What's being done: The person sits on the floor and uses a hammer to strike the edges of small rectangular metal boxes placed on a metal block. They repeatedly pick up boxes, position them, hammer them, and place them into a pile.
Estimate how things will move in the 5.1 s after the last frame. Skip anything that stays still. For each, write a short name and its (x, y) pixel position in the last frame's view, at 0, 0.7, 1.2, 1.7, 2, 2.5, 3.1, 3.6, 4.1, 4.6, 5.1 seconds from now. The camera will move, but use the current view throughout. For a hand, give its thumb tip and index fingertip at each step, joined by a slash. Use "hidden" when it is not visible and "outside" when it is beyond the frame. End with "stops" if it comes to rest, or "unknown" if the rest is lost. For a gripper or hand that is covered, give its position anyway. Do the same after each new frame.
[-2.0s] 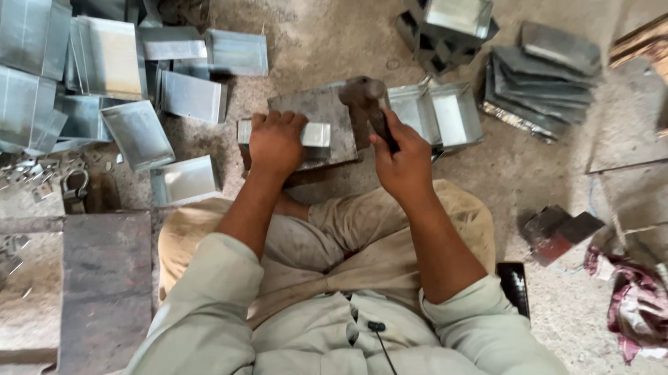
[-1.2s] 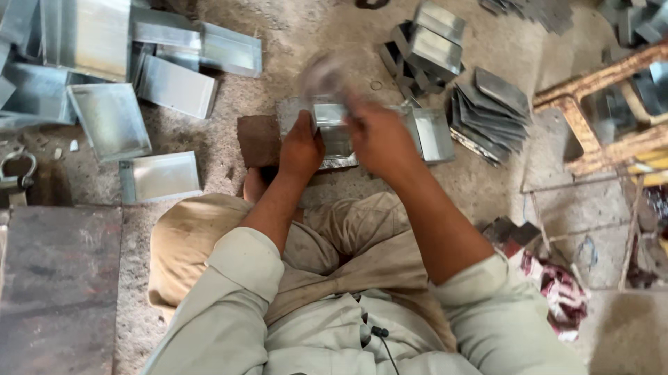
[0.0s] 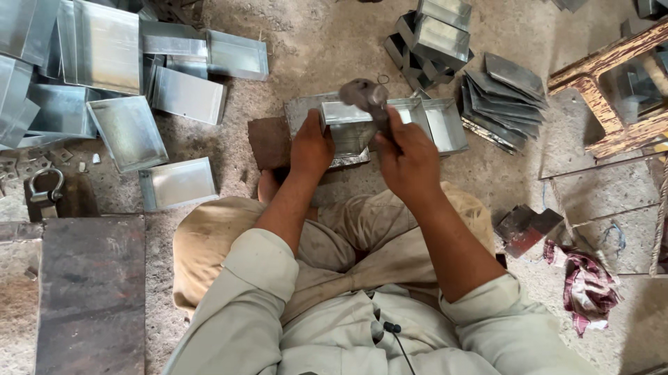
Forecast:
ball-peen hammer: (384, 125) (366, 131) (401, 135) (393, 180) (382, 182) (457, 135) (445, 101) (398, 164) (379, 174) (378, 175) (402, 151)
small rectangular sheet-metal box: (349, 130) (346, 139) (351, 129) (325, 142) (315, 142) (293, 134) (302, 132) (305, 139) (296, 150) (305, 148) (294, 169)
left hand: (327, 129)/(319, 113) (324, 136)/(316, 116) (322, 131)/(317, 119) (309, 126)/(309, 128) (299, 128)/(300, 128) (273, 129)/(267, 112) (283, 129)/(281, 114) (284, 130)/(276, 116) (299, 127)/(289, 120) (312, 182)/(289, 118) (301, 163)/(265, 142)
right hand: (380, 139)/(388, 110) (366, 136)/(365, 107) (388, 149)/(400, 127) (385, 173)/(384, 172) (370, 174)/(367, 169) (436, 147)/(452, 124) (415, 120)/(430, 89) (382, 161)/(386, 142) (364, 168)/(363, 162) (365, 168)/(364, 163) (382, 159)/(395, 135)

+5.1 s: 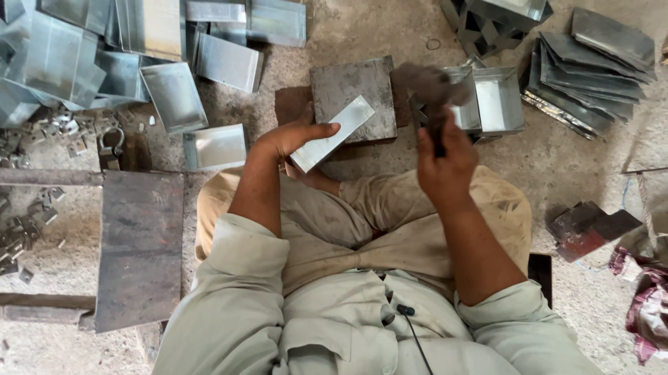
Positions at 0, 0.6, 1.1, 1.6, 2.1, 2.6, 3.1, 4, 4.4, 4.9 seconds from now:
ball-peen hammer: (435, 123) (400, 152) (381, 156) (381, 156) (381, 156) (381, 156) (392, 154) outside (462, 107) (462, 108)
small rectangular sheet-metal box: (457, 100) (457, 100) (457, 100) (437, 102) (439, 98) (405, 79) (333, 103) (355, 101) (356, 98) (356, 95)
left hand: (335, 130)/(308, 106) (336, 157)/(319, 104) outside (296, 97)/(288, 83) (299, 99)/(295, 88) (286, 85)/(312, 91) (314, 110)/(306, 116) (346, 101)/(353, 88) (344, 102)/(351, 88) (348, 106)/(351, 85)
right hand: (418, 131)/(436, 104) (388, 152)/(394, 139) (438, 116)/(454, 100) (429, 125)/(438, 121) (421, 124)/(432, 125) (428, 112)/(433, 98) (379, 140)/(394, 129) (643, 141)/outside (438, 123)/(449, 85) (439, 125)/(446, 95)

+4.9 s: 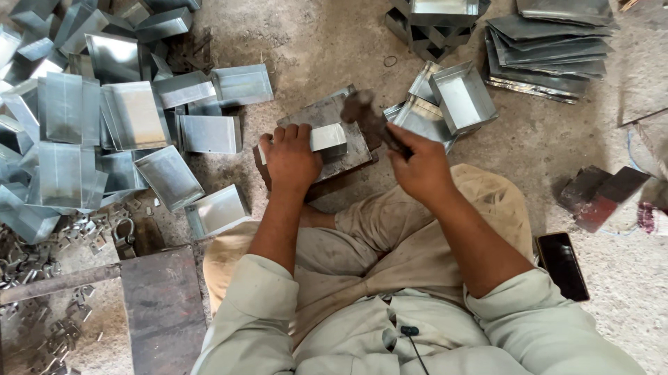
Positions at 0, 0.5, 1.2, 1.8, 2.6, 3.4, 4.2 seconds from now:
ball-peen hammer: (392, 140) (505, 132) (286, 149) (447, 132) (380, 152) (375, 169) (382, 154)
small rectangular sheet-metal box: (306, 144) (342, 135) (335, 136) (307, 149) (306, 150) (306, 151) (296, 185)
left hand: (309, 151)/(306, 132) (316, 144)/(303, 127) (310, 142)/(301, 129) (310, 142)/(318, 131) (304, 140)/(302, 125) (315, 186)/(289, 130) (304, 178)/(283, 147)
right hand: (389, 152)/(387, 124) (501, 120)/(516, 121) (325, 149)/(319, 120) (424, 135)/(434, 124) (377, 161)/(376, 148) (361, 171)/(362, 143) (371, 167)/(373, 139)

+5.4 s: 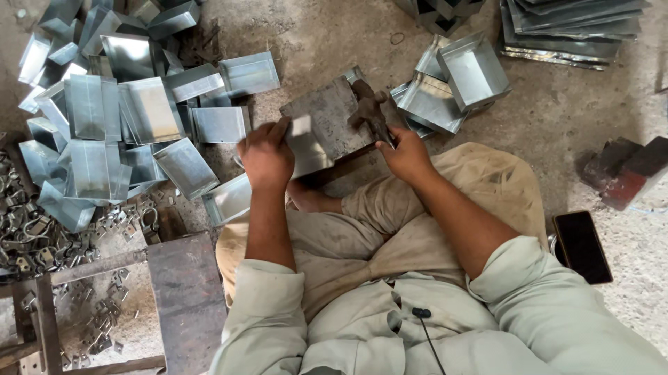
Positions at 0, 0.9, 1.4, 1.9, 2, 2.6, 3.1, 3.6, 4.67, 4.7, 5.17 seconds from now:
ball-peen hammer: (384, 133) (378, 121) (509, 104) (327, 94) (327, 104) (355, 116) (397, 110) (368, 124) (437, 96) (458, 88) (377, 116)
small rectangular sheet-metal box: (292, 149) (293, 145) (330, 129) (334, 125) (334, 124) (326, 127) (291, 136) (292, 136) (296, 163) (295, 161) (302, 163)
left hand: (282, 141)/(286, 125) (299, 146)/(299, 125) (307, 137)/(298, 123) (311, 137)/(298, 123) (311, 135)/(299, 122) (300, 133)/(290, 117) (298, 128)/(304, 119) (300, 131)/(306, 120) (295, 152)/(302, 158) (295, 152)/(303, 158) (305, 157)/(279, 126)
right hand: (376, 143)/(380, 131) (374, 137)/(377, 101) (406, 106)/(427, 68) (306, 121)/(297, 80) (300, 124)/(290, 85) (342, 140)/(347, 101) (378, 120)/(382, 97) (365, 136)/(363, 106) (414, 111)/(422, 101) (428, 111)/(434, 104) (364, 129)/(371, 97)

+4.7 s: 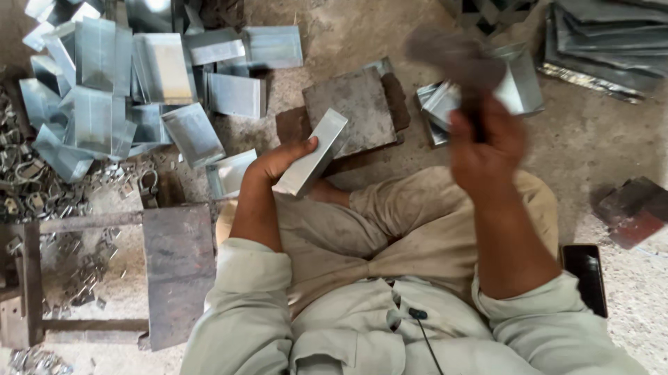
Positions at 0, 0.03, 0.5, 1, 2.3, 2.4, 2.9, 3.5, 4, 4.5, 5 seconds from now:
ball-peen hammer: (472, 104) (497, 99) (405, 116) (633, 147) (399, 127) (382, 137) (394, 141) (393, 149) (393, 149) (393, 149) (398, 133)
small rectangular sheet-metal box: (312, 153) (312, 151) (319, 154) (329, 105) (313, 151) (310, 150) (312, 143) (61, 18) hidden hidden hidden
small rectangular sheet-metal box: (517, 81) (517, 81) (517, 81) (517, 81) (517, 81) (517, 81) (517, 81) (505, 90) (465, 70) (318, 115) (323, 124)
left hand: (314, 142)/(318, 149) (314, 142)/(319, 149) (324, 148)/(300, 113) (350, 146)/(299, 88) (310, 138)/(306, 130) (310, 138)/(301, 125) (318, 173)/(293, 105) (61, 38)/outside (288, 126)/(285, 121) (308, 133)/(309, 134) (306, 123)/(296, 125)
right hand: (449, 116)/(459, 107) (465, 118)/(472, 112) (394, 128)/(406, 96) (596, 141)/(592, 133) (392, 132)/(395, 119) (376, 148)/(378, 122) (383, 146)/(392, 125) (472, 111)/(488, 95) (463, 93)/(466, 85) (401, 119)/(416, 99) (383, 136)/(392, 115)

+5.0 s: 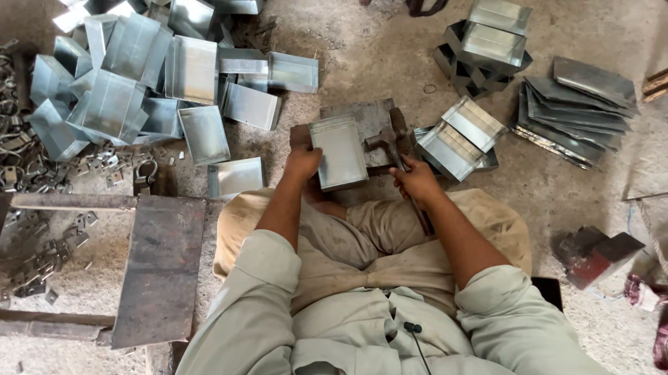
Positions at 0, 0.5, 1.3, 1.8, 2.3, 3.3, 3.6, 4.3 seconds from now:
ball-peen hammer: (402, 172) (495, 130) (418, 144) (426, 149) (441, 144) (383, 122) (405, 146) (433, 149)
small rectangular sheet-metal box: (338, 152) (344, 149) (350, 133) (345, 136) (362, 129) (355, 134) (357, 136) (373, 142)
left hand: (321, 149)/(309, 150) (346, 146)/(348, 132) (343, 137)/(347, 132) (339, 145)/(344, 128) (351, 136)/(341, 130) (353, 136)/(344, 128) (349, 136)/(344, 124) (348, 137)/(356, 124)
right hand: (391, 171)/(399, 155) (469, 140)/(482, 126) (414, 153)/(429, 122) (421, 157)/(432, 132) (429, 154)/(444, 125) (375, 129)/(380, 102) (397, 153)/(411, 129) (427, 153)/(434, 139)

